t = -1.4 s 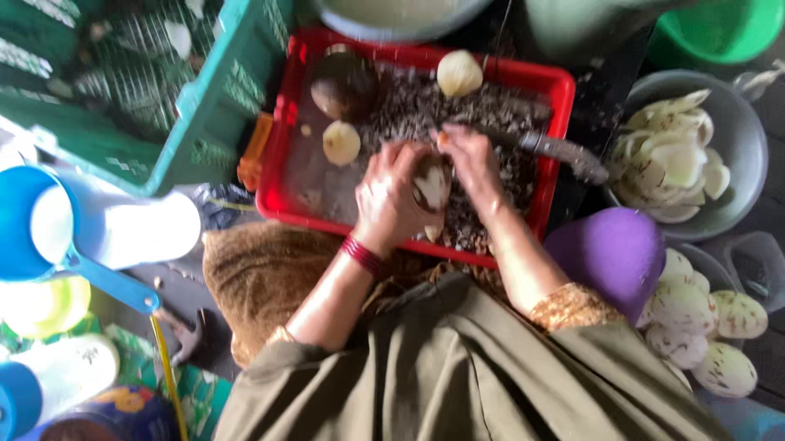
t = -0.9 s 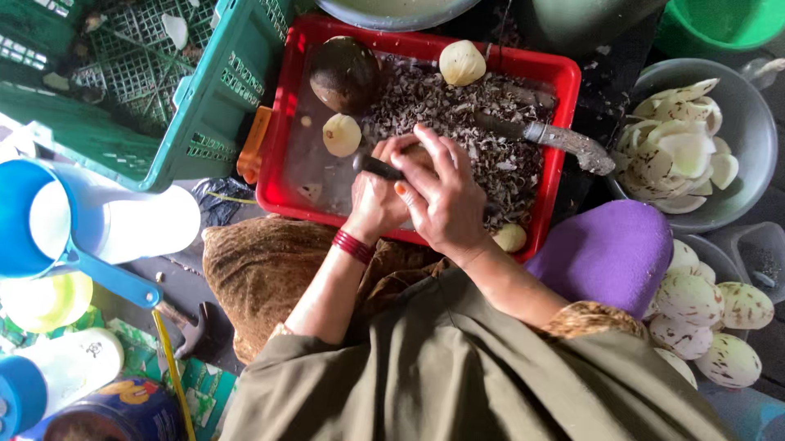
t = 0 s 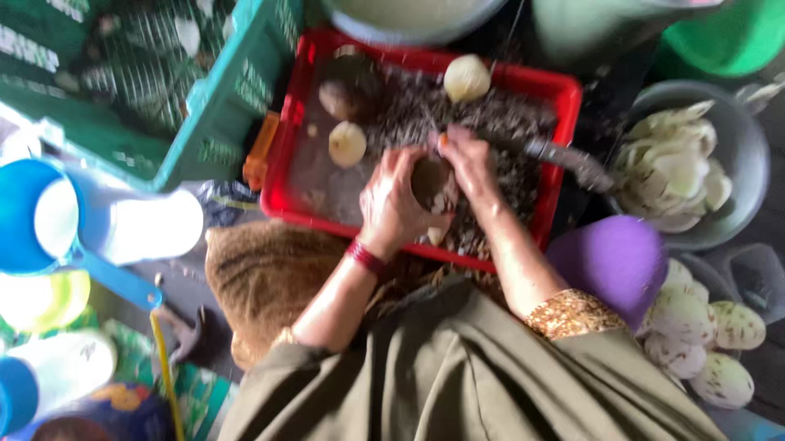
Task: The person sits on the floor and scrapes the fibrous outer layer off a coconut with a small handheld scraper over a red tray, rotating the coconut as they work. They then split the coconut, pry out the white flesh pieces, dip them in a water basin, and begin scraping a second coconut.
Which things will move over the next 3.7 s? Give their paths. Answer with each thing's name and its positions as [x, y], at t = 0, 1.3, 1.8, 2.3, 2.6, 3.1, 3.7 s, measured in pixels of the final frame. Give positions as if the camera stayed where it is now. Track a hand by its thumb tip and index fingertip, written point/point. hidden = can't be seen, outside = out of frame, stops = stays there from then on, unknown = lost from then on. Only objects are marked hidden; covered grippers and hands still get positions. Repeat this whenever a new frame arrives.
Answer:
brown partly scraped coconut: [428, 184] [424, 176] [420, 172] [420, 170] [421, 166] [428, 173] [424, 173]
small dark handheld scraper: [439, 135] [434, 124] [427, 124] [431, 121] [439, 117] stops
left hand: [445, 214]/[421, 153] [443, 209]/[424, 144] [440, 211]/[417, 137] [446, 203]/[412, 136] [454, 202]/[410, 126] [446, 207]/[416, 137] [442, 210]/[412, 138]
right hand: [437, 150]/[430, 144] [434, 152]/[427, 145] [434, 141]/[425, 137] [441, 138]/[428, 137] [446, 133]/[432, 134] [445, 137]/[432, 137] [457, 135]/[440, 135]

